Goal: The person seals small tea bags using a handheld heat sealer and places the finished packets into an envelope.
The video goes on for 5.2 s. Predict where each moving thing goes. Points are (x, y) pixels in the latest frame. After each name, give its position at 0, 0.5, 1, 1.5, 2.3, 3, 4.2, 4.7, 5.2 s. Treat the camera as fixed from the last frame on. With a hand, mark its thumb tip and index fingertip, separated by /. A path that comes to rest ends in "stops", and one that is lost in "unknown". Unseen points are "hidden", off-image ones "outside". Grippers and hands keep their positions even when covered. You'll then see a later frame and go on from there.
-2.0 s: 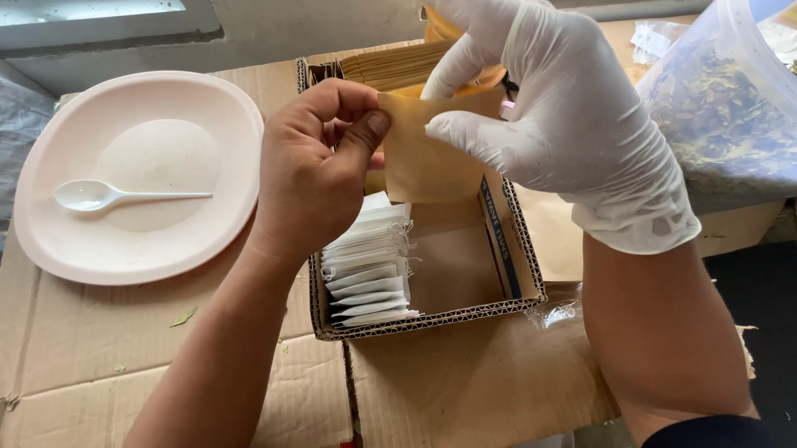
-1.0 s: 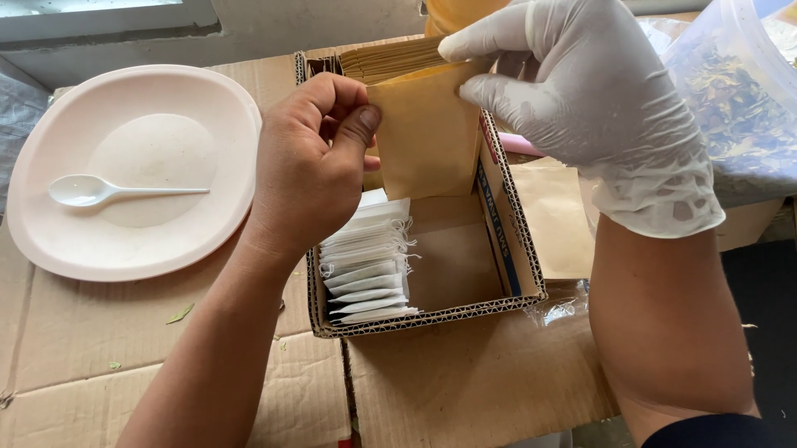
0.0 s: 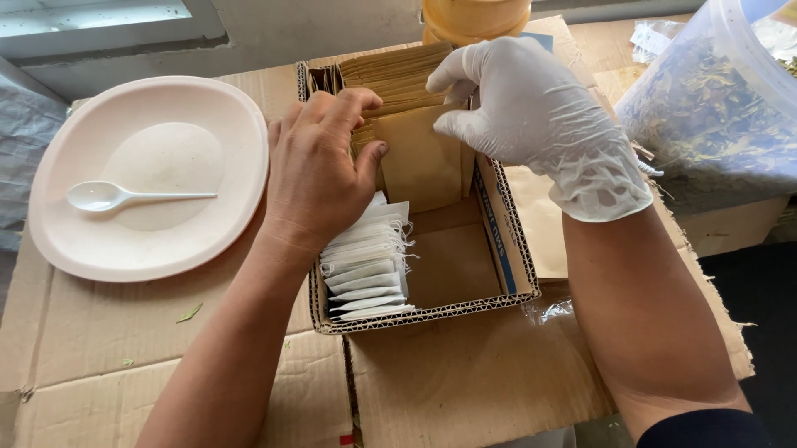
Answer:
brown paper envelope: (420, 159) (426, 152) (420, 151) (416, 153) (417, 152) (441, 163) stops
pink handheld heat sealer: (621, 157) (621, 157) (621, 157) (621, 157) (621, 157) (621, 157) (609, 114) (617, 104) (615, 98)
left hand: (377, 149)/(376, 110) (381, 151)/(369, 105) (385, 155)/(374, 116) (385, 156)/(374, 113) (385, 154)/(376, 108) (482, 146)/(461, 73) (539, 159)/(574, 65) (551, 134)/(548, 85) (557, 143)/(575, 57)
right hand: (440, 127)/(434, 89) (443, 123)/(443, 111) (442, 127)/(437, 107) (431, 136)/(421, 90) (433, 138)/(422, 91) (504, 99)/(503, 61) (616, 137)/(610, 102) (580, 137)/(602, 65) (583, 132)/(597, 64)

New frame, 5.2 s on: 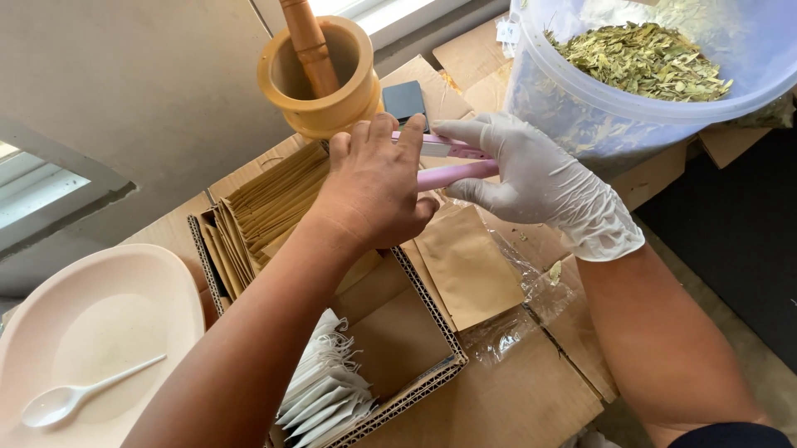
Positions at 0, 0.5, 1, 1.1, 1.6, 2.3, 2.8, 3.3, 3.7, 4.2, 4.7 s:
brown paper envelope: (355, 264) (355, 264) (309, 260) (307, 263) (311, 262) (310, 267) (309, 265) (311, 269) (311, 267) (308, 275) (313, 275)
pink handheld heat sealer: (455, 162) (386, 162) (304, 221) (303, 229) (297, 237) (283, 249) (280, 252) (283, 255) (282, 258) (265, 266) (272, 266)
left hand: (435, 201)/(419, 120) (302, 267)/(254, 222) (260, 270)/(267, 268) (255, 267)/(263, 265) (266, 265)/(266, 262) (283, 265)/(278, 262) (286, 262)/(279, 257) (293, 269)/(281, 266) (294, 269)/(281, 263) (288, 270)/(264, 255) (286, 262)/(269, 237)
right hand: (447, 192)/(435, 127) (402, 188)/(385, 129) (327, 229)/(295, 192) (328, 234)/(287, 198) (317, 239)/(285, 212) (306, 243)/(275, 225) (306, 245)/(274, 225) (310, 249)/(276, 226) (304, 247)/(305, 247) (288, 247)/(251, 247) (285, 259)/(270, 244)

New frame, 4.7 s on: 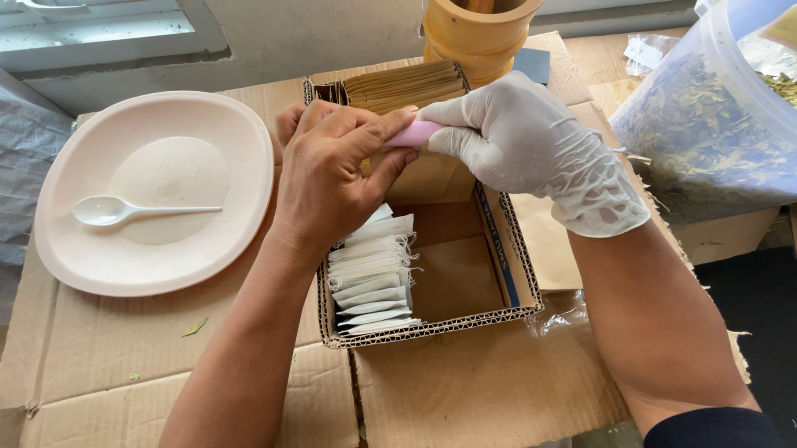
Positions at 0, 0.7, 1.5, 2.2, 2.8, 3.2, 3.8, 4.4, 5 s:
left hand: (412, 147)/(413, 112) (412, 183)/(378, 83) (407, 190)/(357, 102) (411, 184)/(373, 118) (411, 162)/(395, 99) (408, 156)/(405, 121) (440, 144)/(413, 127) (418, 188)/(396, 103) (410, 184)/(398, 116)
right hand: (423, 138)/(406, 122) (437, 138)/(421, 111) (437, 146)/(418, 112) (428, 143)/(414, 117) (427, 142)/(410, 131) (418, 141)/(405, 142) (418, 147)/(404, 135) (433, 143)/(417, 124) (433, 145)/(410, 130)

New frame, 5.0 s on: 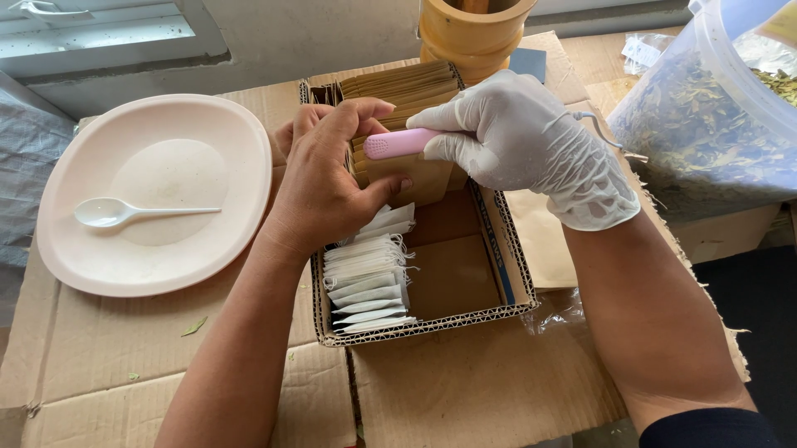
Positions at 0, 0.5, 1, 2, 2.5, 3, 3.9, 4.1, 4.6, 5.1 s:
brown paper envelope: (412, 174) (415, 177) (414, 181) (414, 179) (406, 170) (412, 147) stops
pink handheld heat sealer: (412, 143) (406, 145) (406, 146) (407, 144) (426, 122) (448, 112) (579, 126) (574, 136) (564, 146) (572, 140)
left hand: (403, 183)/(390, 116) (400, 173)/(388, 135) (406, 166)/(384, 135) (401, 172)/(385, 135) (399, 176)/(374, 113) (394, 149)/(374, 100) (544, 130)/(527, 125) (532, 136)/(518, 131) (534, 159)/(514, 141) (534, 157)/(518, 141)
right hand: (426, 144)/(403, 129) (425, 146)/(399, 131) (421, 148)/(399, 135) (427, 147)/(401, 128) (435, 139)/(413, 101) (456, 132)/(427, 86) (568, 147)/(556, 108) (572, 155)/(553, 108) (563, 139)/(560, 113) (548, 149)/(541, 120)

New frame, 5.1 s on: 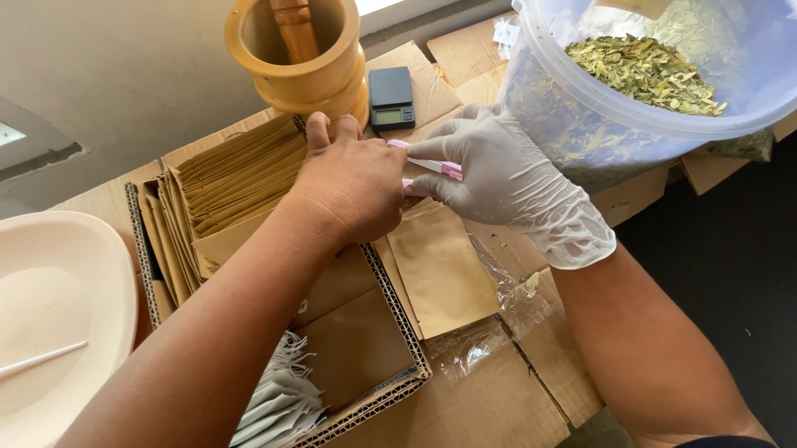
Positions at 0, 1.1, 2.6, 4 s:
brown paper envelope: (227, 246) (227, 246) (253, 263) (257, 270)
pink handheld heat sealer: (433, 168) (439, 228) stops
left hand: (405, 191)/(389, 175) (230, 272)/(213, 191) (229, 253)/(231, 234) (236, 271)/(219, 248)
right hand: (409, 186)/(395, 157) (291, 255)/(253, 200) (291, 245)/(240, 190) (318, 248)/(274, 187)

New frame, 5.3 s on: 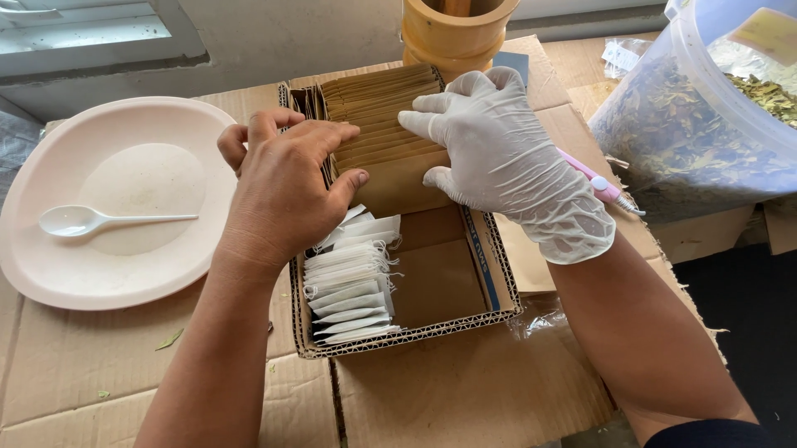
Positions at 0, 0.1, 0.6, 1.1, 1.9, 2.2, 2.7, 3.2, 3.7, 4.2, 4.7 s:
white tea bag: (354, 218) (354, 218) (354, 218) (352, 220) (396, 189) (425, 190) (437, 183) (427, 186) (402, 172) stops
white tea bag: hidden hidden hidden hidden hidden hidden (395, 220) (395, 220) (338, 217) (300, 238) (307, 230)
left hand: (364, 176)/(356, 132) (365, 180)/(358, 137) (347, 188)/(347, 184) (327, 229)/(334, 232) (372, 196)/(375, 165) (396, 203)/(401, 163) (408, 223)/(406, 144) (401, 207)/(405, 172) (346, 223)/(351, 213) (301, 231)/(323, 212) (305, 234)/(324, 217)
right hand: (431, 184)/(405, 118) (430, 187)/(405, 120) (411, 196)/(387, 135) (418, 223)/(365, 162) (431, 172)/(391, 101) (470, 161)/(410, 115) (477, 159)/(418, 115) (442, 161)/(410, 102) (417, 233)/(403, 212) (356, 232)/(347, 232) (406, 232)/(359, 224)

